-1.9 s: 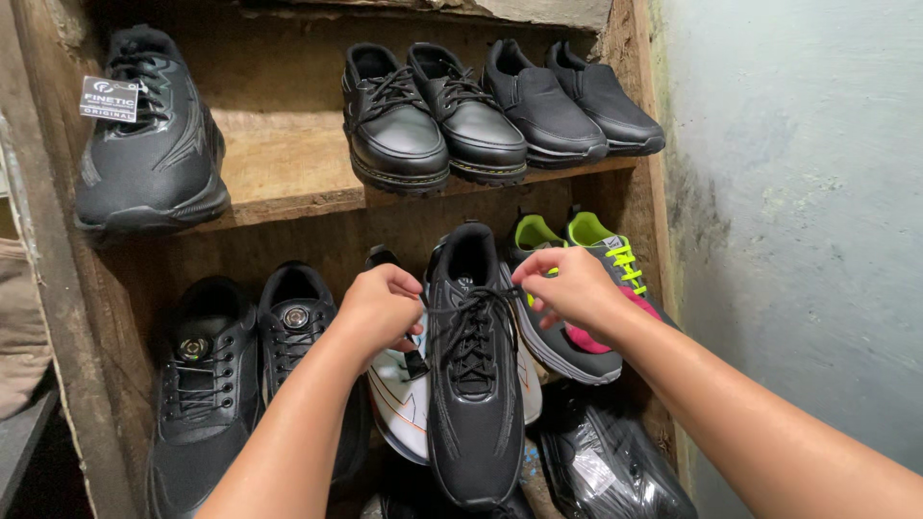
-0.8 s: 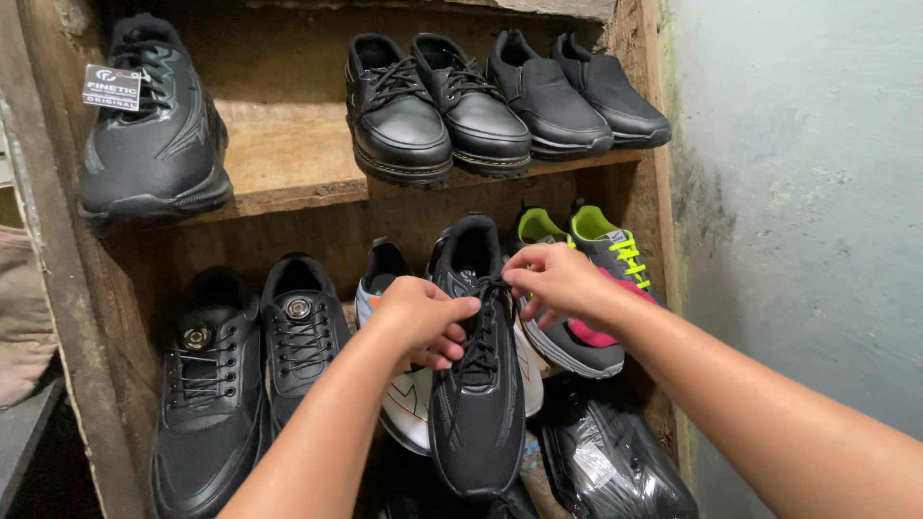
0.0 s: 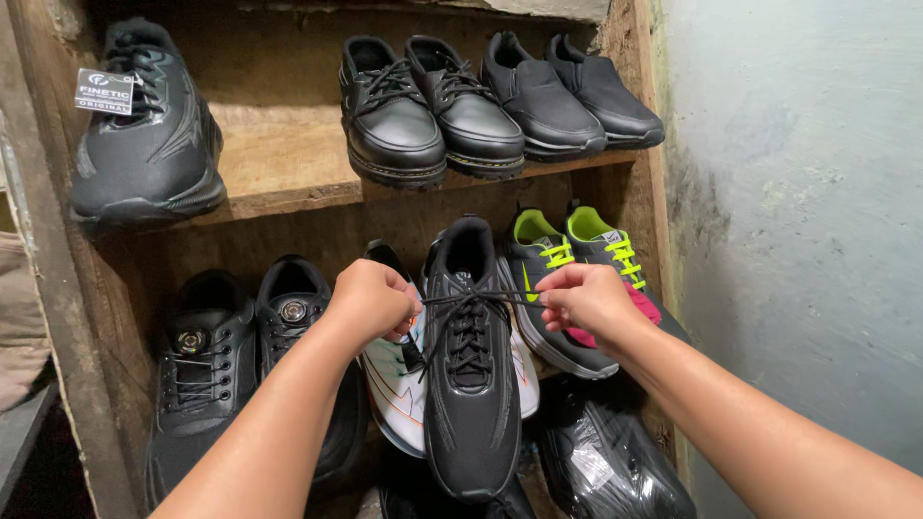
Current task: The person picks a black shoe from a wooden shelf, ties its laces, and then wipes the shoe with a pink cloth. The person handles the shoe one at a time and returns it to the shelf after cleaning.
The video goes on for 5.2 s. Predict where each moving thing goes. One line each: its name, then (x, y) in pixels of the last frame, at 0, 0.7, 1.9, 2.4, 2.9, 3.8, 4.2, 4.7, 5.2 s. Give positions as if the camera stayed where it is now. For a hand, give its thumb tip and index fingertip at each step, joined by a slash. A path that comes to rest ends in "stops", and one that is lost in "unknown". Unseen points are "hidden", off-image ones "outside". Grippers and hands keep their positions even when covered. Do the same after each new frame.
left hand: (412, 305)/(412, 306) (437, 303)/(424, 297) (441, 290)/(440, 301) (413, 277)/(415, 275) (473, 252)/(470, 256) (478, 289)/(466, 280) (478, 273)/(458, 256) (472, 285)/(468, 276) (465, 296)/(479, 267)
right hand: (544, 295)/(540, 290) (535, 289)/(529, 281) (507, 290)/(500, 283) (519, 276)/(510, 267) (487, 244)/(484, 237) (515, 252)/(509, 241) (501, 282)/(501, 277) (502, 252)/(507, 246) (473, 268)/(471, 275)

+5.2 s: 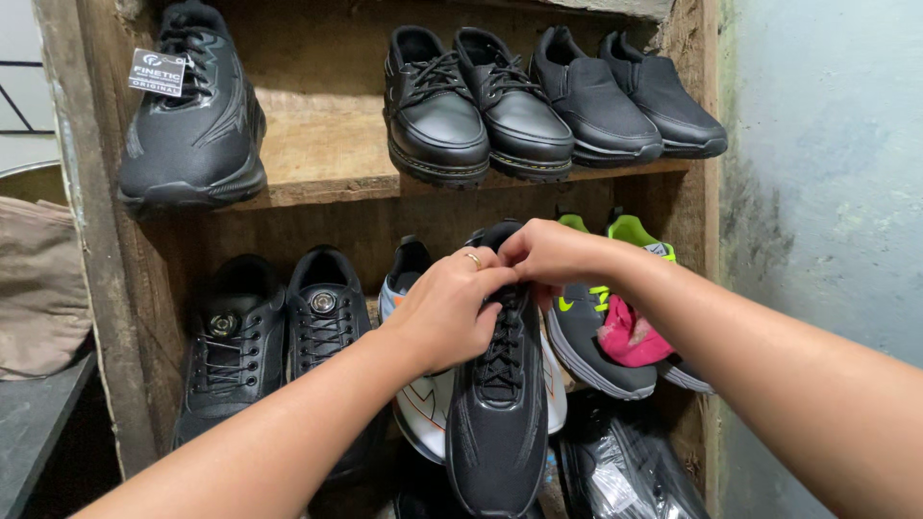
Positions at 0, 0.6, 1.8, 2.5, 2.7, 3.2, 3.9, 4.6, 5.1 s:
black mesh lace-up sneaker: (499, 378) (490, 378) (539, 223) (362, 142) (334, 127) (331, 161) (345, 185) (339, 191) (337, 182)
left hand: (498, 310)/(515, 281) (507, 361)/(494, 292) (540, 212)/(493, 109) (327, 50)/outside (283, 62)/outside (276, 31)/(276, 24) (345, 99)/(307, 77) (344, 114)/(320, 91) (350, 112)/(302, 85)
right hand: (507, 278)/(504, 285) (565, 291)/(553, 296) (618, 313)/(568, 235) (407, 178)/(380, 193) (376, 154)/(360, 180) (361, 184)/(344, 204) (378, 210)/(354, 228) (364, 209)/(343, 230) (365, 200)/(347, 225)

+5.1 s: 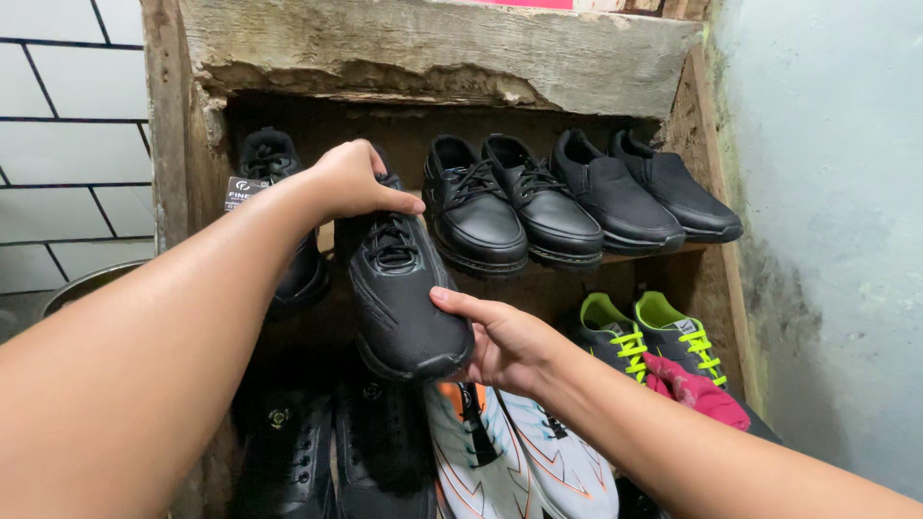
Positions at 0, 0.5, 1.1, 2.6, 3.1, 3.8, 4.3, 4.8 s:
black mesh lace-up sneaker: (399, 271) (404, 260) (382, 239) (374, 214) stops
pink cloth: (695, 394) (695, 394) (695, 394) (695, 394) (683, 409) (739, 434) (815, 504) outside
left hand: (413, 214)/(369, 192) (419, 192)/(377, 175) (367, 163)/(330, 128) (433, 270)/(436, 262) (562, 367)/(568, 366) (702, 406)/(692, 416) (712, 432)/(717, 420) outside/(748, 448)
right hand: (439, 295)/(419, 314) (443, 288)/(423, 301) (427, 273)/(415, 285) (499, 307)/(497, 306) (692, 395)/(689, 384) (748, 404)/(737, 395) outside/(793, 461) outside/(872, 518)

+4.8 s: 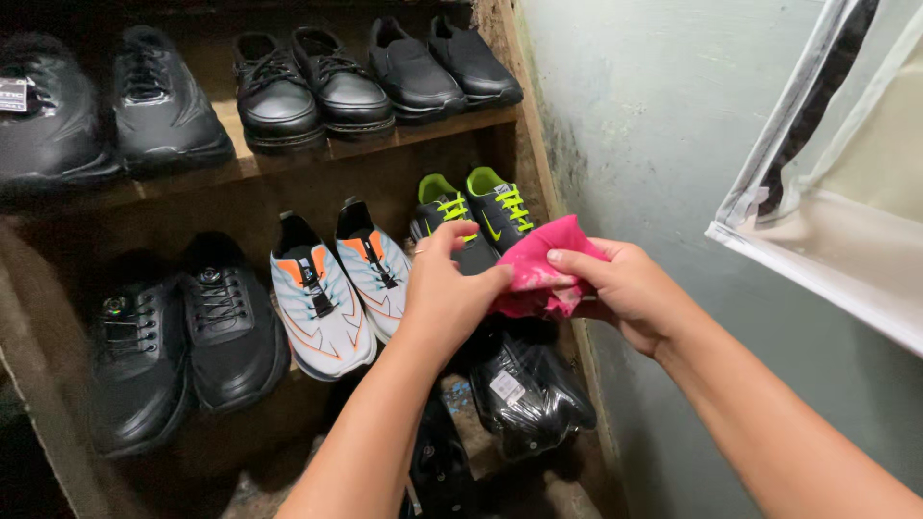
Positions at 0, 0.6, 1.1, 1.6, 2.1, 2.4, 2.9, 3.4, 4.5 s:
pink cloth: (545, 268) (529, 359) (597, 342) (660, 380) (638, 391) (623, 374) (637, 384) (641, 380) (594, 339)
black leather sneaker with tag: (440, 454) (440, 454) (440, 454) (440, 454) (440, 454) (440, 454) (440, 454) (440, 454) (363, 370)
left hand: (500, 269)/(461, 227) (506, 294)/(498, 281) (576, 317)/(560, 302) (596, 336)/(596, 324) (579, 344)/(567, 312) (571, 338)/(566, 306) (555, 310)/(555, 294) (596, 367)/(597, 348) (327, 359)/(327, 362)
right hand: (555, 255)/(541, 257) (571, 316)/(550, 310) (596, 324)/(604, 299) (652, 286)/(638, 290) (606, 324)/(605, 313) (661, 287)/(647, 297) (619, 312)/(561, 311) (627, 352)/(603, 335) (580, 315)/(569, 298)

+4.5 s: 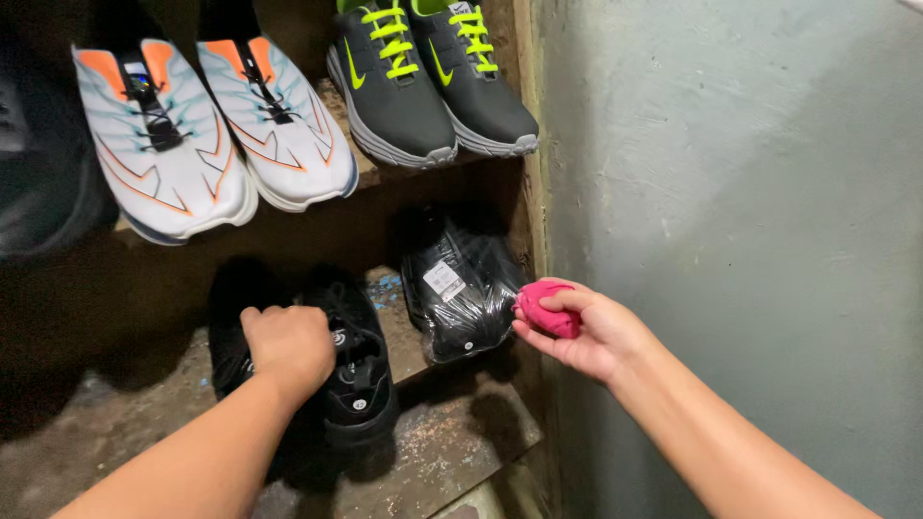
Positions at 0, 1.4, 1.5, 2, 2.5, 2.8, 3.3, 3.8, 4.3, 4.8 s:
pink cloth: (547, 308) (606, 197) (592, 184) (600, 271) (580, 210) (619, 217) (601, 295) (561, 214) (514, 242) (561, 213)
black leather sneaker with tag: (350, 360) (479, 244) (484, 249) (482, 223) (495, 249) (496, 243) (493, 225) (489, 251) (468, 242) (475, 240)
left hand: (311, 340)/(311, 344) (439, 248)/(444, 211) (454, 246)/(461, 212) (439, 224)/(448, 193) (459, 246)/(467, 214) (452, 241)/(460, 208) (444, 237)/(457, 199) (439, 255)/(469, 219) (416, 249)/(450, 256) (429, 242)/(459, 247)
right hand: (549, 300)/(540, 284) (604, 207)/(602, 186) (592, 193)/(589, 165) (599, 273)/(587, 248) (561, 236)/(561, 213) (609, 225)/(598, 204) (603, 300)/(586, 278) (557, 246)/(544, 212) (536, 282)/(510, 222) (569, 251)/(555, 192)

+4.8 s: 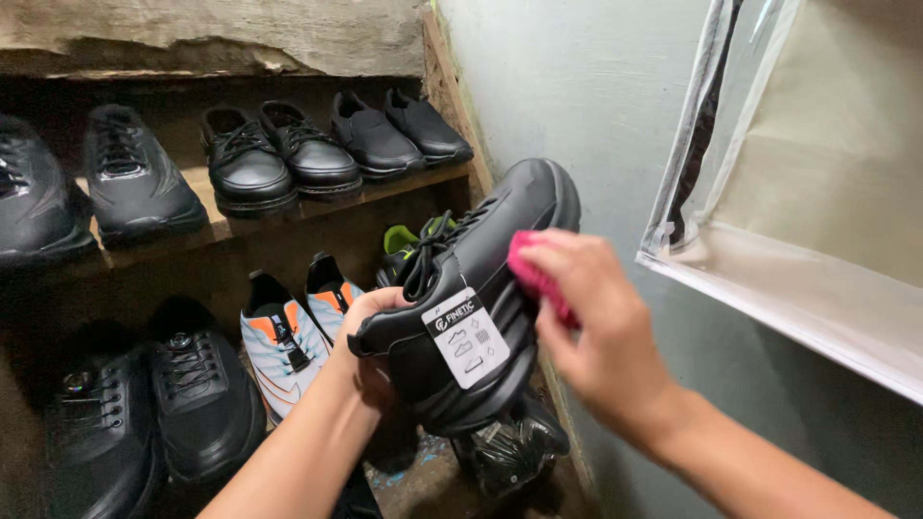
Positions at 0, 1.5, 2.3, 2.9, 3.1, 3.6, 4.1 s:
pink cloth: (537, 271) (528, 279) (603, 236) (596, 236) (537, 246) (582, 242) (623, 250)
black leather sneaker with tag: (461, 300) (472, 303) (483, 306) (474, 307) (471, 312) (471, 282) (463, 306)
left hand: (412, 300)/(441, 303) (407, 264)/(450, 264) (410, 275)/(445, 281) (413, 288)/(432, 295) (424, 286)/(451, 288) (413, 268)/(455, 244) (384, 302)/(423, 301)
right hand: (547, 303)/(530, 254) (553, 309)/(520, 277) (596, 242)/(587, 218) (589, 241)/(578, 214) (548, 273)/(530, 241) (587, 257)/(573, 232) (620, 253)/(612, 229)

